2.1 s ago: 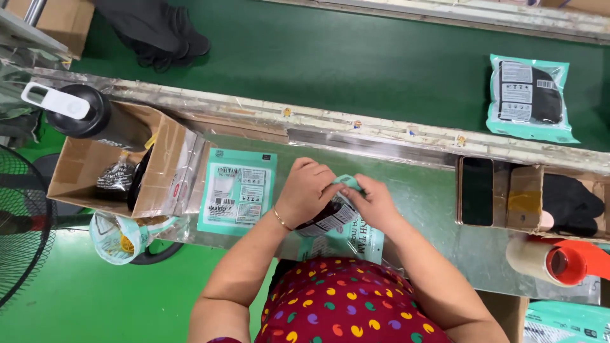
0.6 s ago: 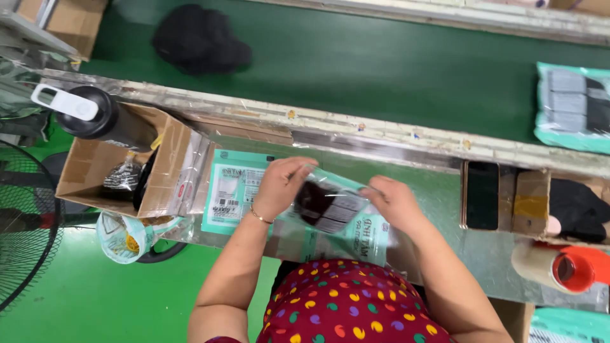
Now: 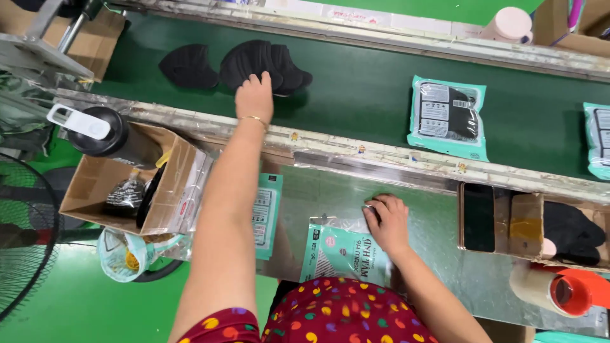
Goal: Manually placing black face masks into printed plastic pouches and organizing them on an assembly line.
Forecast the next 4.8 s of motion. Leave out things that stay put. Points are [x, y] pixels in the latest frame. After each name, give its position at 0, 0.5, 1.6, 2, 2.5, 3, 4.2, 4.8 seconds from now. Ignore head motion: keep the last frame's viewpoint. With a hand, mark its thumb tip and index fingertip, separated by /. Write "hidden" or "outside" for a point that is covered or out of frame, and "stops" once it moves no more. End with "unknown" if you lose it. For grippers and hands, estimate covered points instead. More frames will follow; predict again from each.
teal printed mask pouch: [265, 215] [265, 215] [241, 198] [311, 202] [336, 239] [342, 231] [417, 148] [538, 127]
stack of black face masks: [265, 69] [349, 194] [359, 206] [369, 204] [346, 208] [335, 234] hidden hidden
left hand: [270, 94]/[262, 72] [330, 214]/[320, 165] [256, 173]/[244, 173] [316, 219]/[322, 213] [317, 184]/[311, 188] [334, 205]/[326, 198] [290, 167]/[284, 153] [299, 156]/[278, 132]
right hand: [365, 212]/[368, 203] [348, 221]/[359, 186] [355, 217]/[346, 201] [345, 213]/[349, 203] [338, 225]/[333, 216] [347, 217]/[350, 201] [413, 180]/[407, 175] [356, 210]/[358, 207]

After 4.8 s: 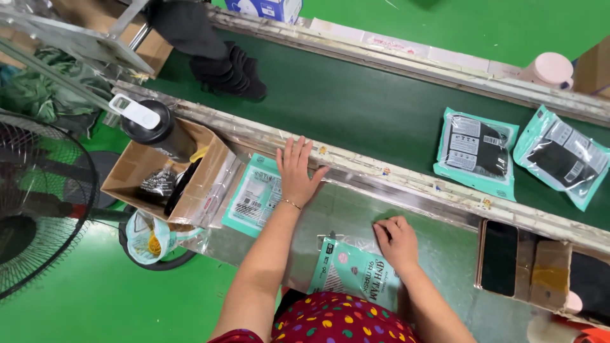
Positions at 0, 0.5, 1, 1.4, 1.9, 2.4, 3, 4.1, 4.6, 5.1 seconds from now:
teal printed mask pouch: [254, 196] [254, 196] [254, 196] [254, 196] [254, 196] [254, 196] [268, 203] [340, 244] [350, 231] [368, 241]
stack of black face masks: [227, 72] [227, 72] [227, 72] [301, 89] [401, 229] [361, 236] [375, 231] [365, 232] [339, 237] hidden
left hand: [327, 168]/[310, 143] [322, 165]/[309, 142] [310, 152]/[306, 142] [329, 129]/[311, 87] [364, 233]/[372, 204] [342, 226]/[347, 198] [287, 180]/[278, 178] [347, 213]/[344, 213] [346, 199]/[336, 203] [359, 226]/[352, 222]
right hand: [376, 228]/[379, 225] [376, 227]/[378, 225] [376, 228]/[379, 225] [378, 228]/[381, 225] [387, 231]/[393, 209] [363, 247]/[368, 220] [380, 248]/[378, 231] [352, 258]/[352, 242] [361, 251]/[357, 243] [366, 240]/[365, 236]

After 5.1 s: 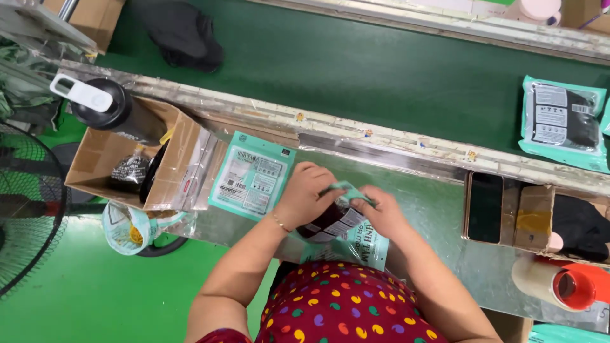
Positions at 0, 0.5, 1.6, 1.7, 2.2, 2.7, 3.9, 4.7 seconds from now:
teal printed mask pouch: [334, 213] [324, 212] [406, 135] stops
teal printed mask pouch: [252, 176] [252, 176] [252, 176] [252, 176] [252, 176] [252, 176] [252, 182] [298, 188]
stack of black face masks: [186, 40] [186, 40] [186, 40] [186, 40] [186, 40] [251, 47] [355, 213] [368, 195]
left hand: [342, 192]/[335, 189] [330, 185]/[323, 180] [292, 140]/[288, 117] [290, 141]/[289, 118] [280, 137]/[289, 119] [263, 71]/[262, 52] [276, 162]/[276, 151] [329, 214]/[337, 210]
right hand: [352, 205]/[351, 202] [363, 209]/[362, 206] [355, 204]/[356, 197] [355, 204]/[356, 197] [356, 203]/[357, 197] [361, 204]/[362, 199] [356, 218]/[356, 193] [355, 205]/[356, 195]

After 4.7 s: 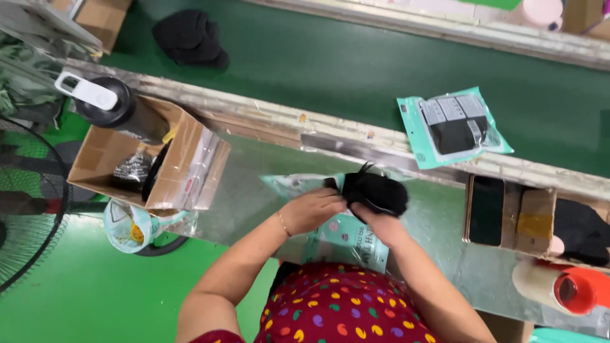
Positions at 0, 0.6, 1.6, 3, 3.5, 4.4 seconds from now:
teal printed mask pouch: [303, 187] [314, 218] [346, 223] [548, 141] stops
bundle of empty teal pouches: hidden hidden hidden outside outside [328, 212]
stack of black face masks: [374, 193] [354, 199] [338, 224] hidden hidden hidden
left hand: [333, 213]/[341, 210] [332, 180]/[330, 184] [354, 206]/[349, 201] [443, 146]/[433, 111] [454, 164]/[465, 142] [311, 213]/[306, 193]
right hand: [359, 205]/[360, 195] [350, 226]/[346, 202] [356, 206]/[355, 202] outside outside [340, 224]/[342, 218]

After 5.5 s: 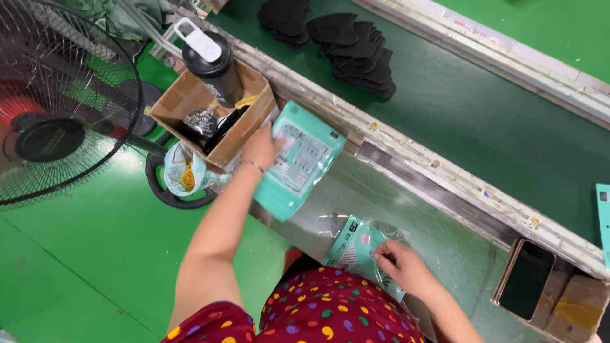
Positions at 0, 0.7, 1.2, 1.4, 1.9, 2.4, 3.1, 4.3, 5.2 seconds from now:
teal printed mask pouch: [298, 158] [293, 159] [293, 159] [293, 159] [293, 159] [293, 159] [293, 161] [367, 217] [382, 242]
stack of black face masks: [355, 53] [355, 53] [355, 53] [355, 53] [353, 46] [426, 233] [412, 230] [409, 227] [378, 243]
left hand: [286, 145]/[276, 129] [194, 156]/[195, 155] [186, 166]/[184, 155] [251, 128]/[250, 117] [359, 79]/[359, 56] [388, 215]/[407, 181] [324, 142]/[323, 134] [395, 205]/[390, 202] [407, 225]/[409, 220]
right hand: [377, 258]/[379, 256] [376, 229]/[376, 213] [406, 226]/[409, 214] [399, 231]/[404, 219] [405, 229]/[409, 220] [420, 237]/[427, 214] [402, 244]/[401, 226] [390, 239]/[398, 218] [402, 229]/[402, 223]

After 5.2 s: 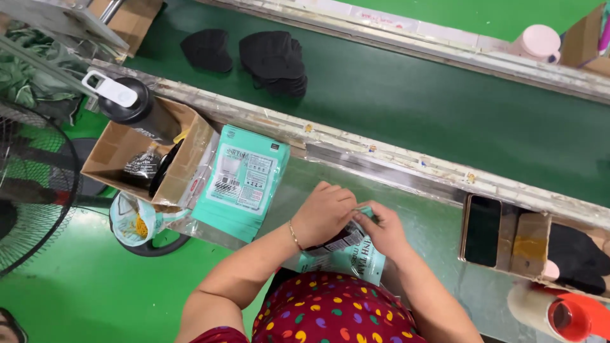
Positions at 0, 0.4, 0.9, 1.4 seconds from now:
teal printed mask pouch: [335, 236] [344, 225] [421, 165] [467, 132]
stack of black face masks: [274, 62] [274, 62] [274, 62] [321, 97]
left hand: [352, 214]/[354, 209] [348, 206]/[345, 203] [307, 115]/[298, 94] [320, 114]/[327, 111]
right hand: [355, 218]/[354, 212] [358, 218]/[363, 211] [421, 201]/[417, 198] [387, 211]/[405, 188]

